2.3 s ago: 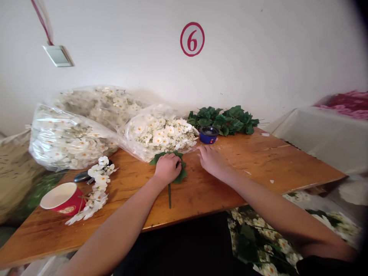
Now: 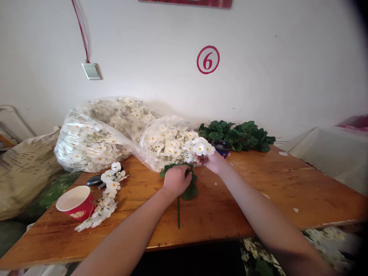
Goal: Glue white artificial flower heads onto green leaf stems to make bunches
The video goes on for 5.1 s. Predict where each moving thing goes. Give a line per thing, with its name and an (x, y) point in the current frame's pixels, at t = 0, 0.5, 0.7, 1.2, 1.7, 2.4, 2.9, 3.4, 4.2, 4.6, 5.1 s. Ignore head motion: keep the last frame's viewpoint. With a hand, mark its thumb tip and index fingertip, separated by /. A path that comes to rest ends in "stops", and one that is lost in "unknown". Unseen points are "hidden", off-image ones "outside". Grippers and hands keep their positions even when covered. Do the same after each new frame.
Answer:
green leaf stem: (181, 186) (182, 186) (182, 187) (188, 187) (188, 187) (191, 187) (193, 189) (193, 188) (194, 183) (197, 194) (201, 190)
white flower sprig: (202, 147) (204, 147) (198, 154) (183, 164) (181, 169) (183, 169) (184, 169) (179, 167) (223, 131) (219, 135) (217, 137)
left hand: (190, 173)/(190, 171) (191, 174)/(190, 165) (190, 173)/(188, 164) (182, 166)/(185, 168) (184, 171)/(184, 174) (186, 170)/(188, 170) (191, 175)/(191, 173) (184, 169)/(186, 170) (192, 180)/(187, 177) (191, 188)/(191, 188) (193, 191)/(199, 189)
right hand: (199, 148)/(196, 150) (205, 142)/(200, 139) (196, 151)/(191, 150) (193, 165)/(187, 160) (190, 169)/(178, 166) (181, 168)/(185, 166) (185, 169)/(187, 170) (183, 170)/(184, 173) (223, 132)/(225, 132) (220, 135)/(220, 135) (217, 137)/(218, 137)

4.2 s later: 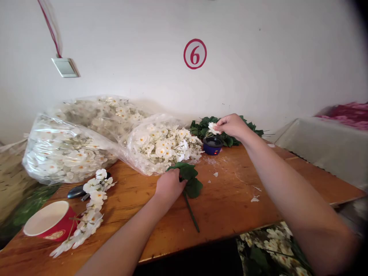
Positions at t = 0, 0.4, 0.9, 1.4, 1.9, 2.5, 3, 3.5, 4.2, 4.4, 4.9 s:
green leaf stem: (187, 184) (191, 195) (193, 189) (189, 186) (189, 180) (178, 183) (178, 186) stops
white flower sprig: (214, 128) (210, 132) (208, 134) (214, 131) (219, 122) (211, 134) (214, 139) (213, 167) (215, 166) (215, 166) (212, 167)
left hand: (185, 181)/(179, 179) (185, 191)/(185, 190) (187, 194)/(192, 191) (184, 186)/(189, 172) (194, 174)/(195, 167) (193, 178)/(190, 180) (194, 182)/(190, 181) (194, 177)/(192, 179) stops
right hand: (213, 129)/(216, 130) (211, 133)/(211, 133) (209, 135)/(210, 134) (214, 131)/(216, 131) (219, 123)/(220, 123) (211, 134)/(213, 134) (214, 140)/(215, 140) (214, 168)/(216, 168) (216, 166)/(217, 166) (215, 166)/(217, 166) (213, 167)/(214, 167)

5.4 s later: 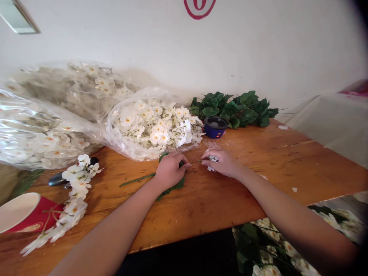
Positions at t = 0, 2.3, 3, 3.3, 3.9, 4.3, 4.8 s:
green leaf stem: (171, 177) (159, 214) stops
white flower sprig: hidden hidden hidden hidden (200, 176) (183, 174) (184, 184)
left hand: (189, 165)/(186, 166) outside (195, 187)/(197, 181) (173, 136)/(174, 137) (189, 195)/(191, 187) (180, 193)/(184, 169) (180, 187)/(182, 184)

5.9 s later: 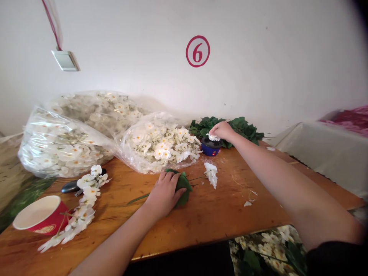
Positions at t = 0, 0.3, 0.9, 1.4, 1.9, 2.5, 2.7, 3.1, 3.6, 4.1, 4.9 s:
green leaf stem: (179, 189) (178, 188) (179, 195) (177, 195) stops
white flower sprig: (214, 137) (213, 138) (220, 137) (216, 181) (212, 183) (212, 183) (211, 183) (212, 182) (210, 182) (211, 182) (208, 183)
left hand: (185, 188)/(182, 175) (184, 188)/(182, 175) (184, 178)/(186, 167) (190, 186)/(189, 187) (191, 186)/(190, 187) stops
right hand: (212, 135)/(210, 134) (211, 136)/(210, 135) (219, 136)/(220, 134) (214, 176)/(214, 174) (211, 177)/(212, 176) (211, 177)/(212, 176) (210, 178)/(211, 176) (211, 176)/(212, 175) (210, 176)/(211, 175) (210, 179)/(214, 178) (204, 188)/(202, 184)

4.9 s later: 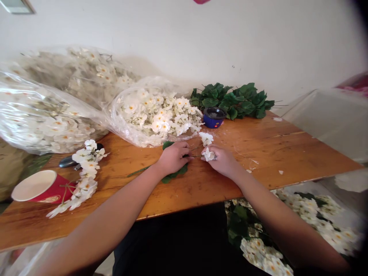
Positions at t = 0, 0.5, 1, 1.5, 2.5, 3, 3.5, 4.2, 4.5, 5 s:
green leaf stem: (174, 166) (174, 165) (173, 164) (172, 164) (173, 164) (179, 165) (181, 164) (184, 163) stops
white flower sprig: (208, 154) (205, 157) (204, 153) (202, 151) (209, 143) (231, 149) stops
white flower sprig: hidden hidden hidden hidden hidden (197, 120) (195, 115) (200, 143) (201, 148) (190, 135)
left hand: (193, 158)/(191, 158) (191, 158)/(190, 161) (190, 157)/(189, 161) (189, 157)/(187, 161) (193, 156)/(190, 156) (197, 157)/(196, 157) (201, 154)/(199, 154) (190, 147)/(198, 137) (193, 148)/(196, 133) (186, 143)/(188, 145)
right hand: (204, 159)/(202, 155) (207, 159)/(200, 159) (203, 158)/(200, 159) (201, 157)/(199, 156) (204, 152)/(199, 149) (205, 125)/(200, 122) (199, 121)/(192, 119) (209, 125)/(198, 131) (204, 132)/(204, 137) (194, 146)/(189, 129)

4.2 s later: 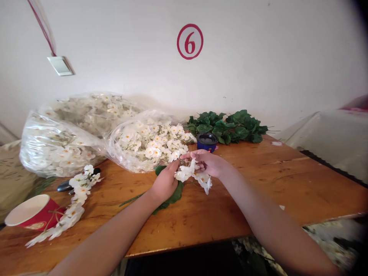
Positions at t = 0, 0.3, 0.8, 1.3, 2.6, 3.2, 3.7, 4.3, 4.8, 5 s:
white flower sprig: (186, 171) (187, 176) (178, 162) (181, 157) (207, 135) (213, 128) (204, 135) (209, 126) (219, 108) (207, 131)
left hand: (178, 175)/(185, 165) (182, 176)/(184, 161) (176, 170)/(178, 172) (183, 168)/(180, 169) (180, 174)/(180, 174) (182, 172)/(180, 178) stops
right hand: (190, 155)/(184, 159) (186, 161)/(189, 166) (179, 174)/(176, 157) (189, 158)/(186, 155) (205, 135)/(209, 134) (211, 127)/(215, 128) (203, 134)/(207, 134) (207, 126)/(211, 127) (218, 108)/(221, 107) (206, 129)/(209, 130)

